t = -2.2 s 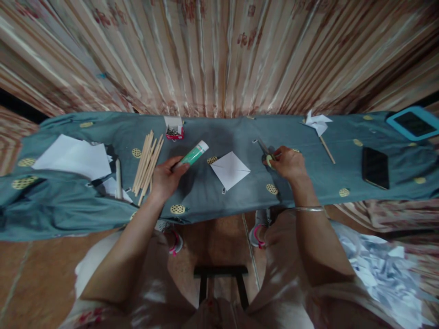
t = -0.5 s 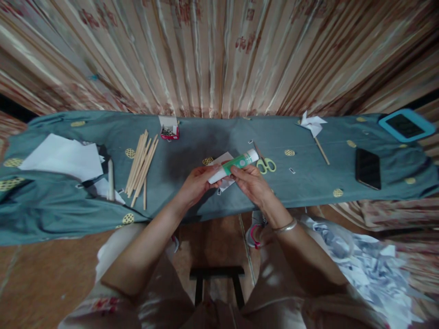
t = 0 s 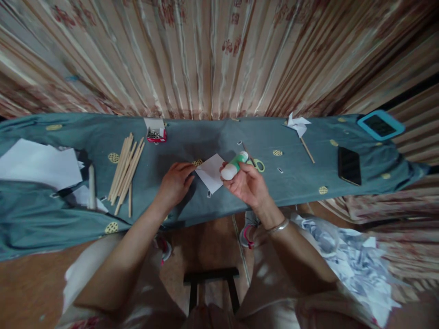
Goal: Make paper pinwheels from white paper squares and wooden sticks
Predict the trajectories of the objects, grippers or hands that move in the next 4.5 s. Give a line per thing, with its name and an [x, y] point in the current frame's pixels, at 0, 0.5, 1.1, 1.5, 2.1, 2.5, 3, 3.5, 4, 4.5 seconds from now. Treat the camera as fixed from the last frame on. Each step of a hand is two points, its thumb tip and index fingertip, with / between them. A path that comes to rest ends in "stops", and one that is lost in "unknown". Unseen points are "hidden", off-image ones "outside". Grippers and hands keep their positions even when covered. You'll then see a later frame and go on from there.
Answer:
green and white glue stick: [235, 165] [241, 162] [234, 159] [230, 160] [225, 160] [224, 159] [223, 159] [219, 157] [218, 157] [215, 162]
white glue stick cap: [190, 179] [181, 177] stops
left hand: [192, 175]/[198, 168] [212, 187]/[216, 175] [216, 196]/[218, 181] stops
right hand: [235, 160]/[228, 163] [237, 160]/[232, 161] [219, 165]/[225, 170] [217, 166]/[225, 172] [215, 169]/[220, 170] [213, 169]/[219, 170] [213, 169]/[218, 169] [211, 168]/[216, 167] [210, 169]/[215, 168] [210, 173]/[211, 166]

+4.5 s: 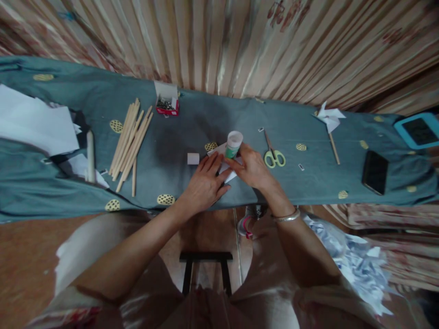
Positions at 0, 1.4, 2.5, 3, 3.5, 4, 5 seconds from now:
green and white glue stick: [233, 146] [241, 150] [247, 144] [244, 141] [241, 140] [236, 142] [241, 148]
right hand: [225, 158]/[226, 151] [231, 163]/[233, 156] [231, 155]/[238, 156] [228, 151]/[237, 153] [227, 151]/[234, 152] [224, 154]/[231, 152] [229, 161]/[234, 157]

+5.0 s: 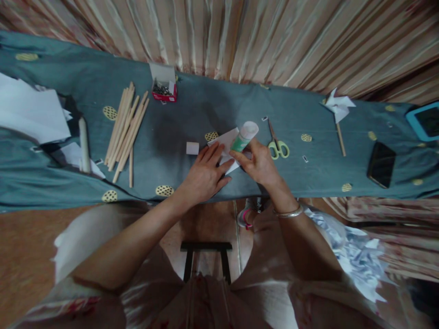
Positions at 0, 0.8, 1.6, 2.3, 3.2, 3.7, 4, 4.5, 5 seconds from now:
green and white glue stick: [243, 138] [246, 133] [239, 136] [273, 125] [255, 127] [246, 128] [237, 131] [236, 131] [232, 132]
white glue stick cap: [192, 148] [192, 148] [192, 148] [192, 148] [194, 145] [204, 142] [210, 143] stops
left hand: [230, 179]/[233, 161] [230, 179]/[233, 162] [230, 178]/[234, 163] [229, 176]/[231, 162] [195, 150]/[197, 138] [210, 151]/[206, 140] [216, 153]/[211, 142] [218, 153]/[212, 141] [216, 149]/[211, 139]
right hand: [230, 151]/[235, 148] [230, 146]/[237, 146] [225, 150]/[231, 147] [255, 130]/[255, 135] [247, 124]/[239, 129] [242, 130]/[235, 131] [239, 132]/[233, 133] [236, 130]/[231, 134] [229, 132]/[227, 135]

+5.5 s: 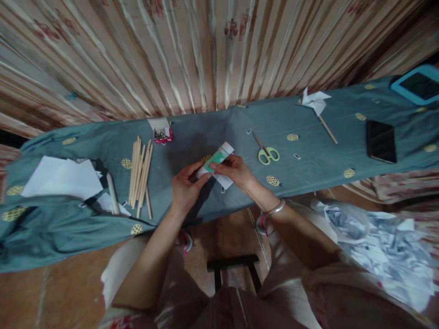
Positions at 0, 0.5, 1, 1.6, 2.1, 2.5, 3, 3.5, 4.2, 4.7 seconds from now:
green and white glue stick: [216, 160] [186, 160] [183, 164] stops
white glue stick cap: [201, 172] [172, 173] stops
left hand: [212, 174]/[205, 165] [186, 170]/[181, 165] [208, 183]/[212, 176] [222, 181]/[225, 179] [222, 177]/[223, 176] [231, 188]/[233, 187] [231, 190]/[234, 186] [230, 187]/[233, 185] stops
right hand: [209, 166]/[212, 163] [221, 162]/[221, 160] [237, 165]/[230, 165] [242, 171]/[236, 172] [243, 172]/[237, 172] [234, 187]/[232, 184] [234, 182]/[233, 184] [235, 183]/[234, 183] [235, 183]/[234, 183] [236, 182]/[228, 178]

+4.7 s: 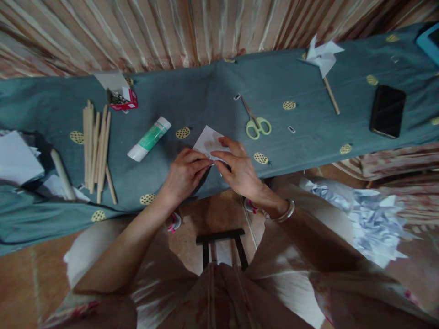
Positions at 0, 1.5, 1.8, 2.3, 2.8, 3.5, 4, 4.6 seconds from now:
left hand: [210, 166]/[215, 164] [207, 164]/[210, 163] [192, 157]/[198, 156] [211, 171]/[210, 166] [206, 172]/[208, 170] [212, 178]/[216, 173] stops
right hand: [217, 161]/[208, 156] [228, 150]/[216, 139] [226, 157]/[215, 154] [224, 161]/[214, 159] [227, 168]/[215, 165] [220, 165]/[219, 167] [220, 164]/[219, 167] [219, 169]/[219, 165]

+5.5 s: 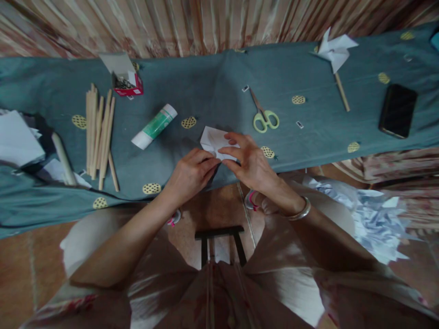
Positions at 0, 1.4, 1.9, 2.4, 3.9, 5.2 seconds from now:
left hand: [217, 166]/[221, 162] [218, 167]/[221, 163] [198, 152]/[204, 151] [220, 166]/[219, 162] [215, 173]/[222, 166] [219, 169]/[223, 165]
right hand: [222, 158]/[215, 154] [235, 149]/[221, 140] [238, 149]/[223, 141] [238, 148]/[222, 141] [227, 158]/[224, 161] [226, 154]/[223, 159]

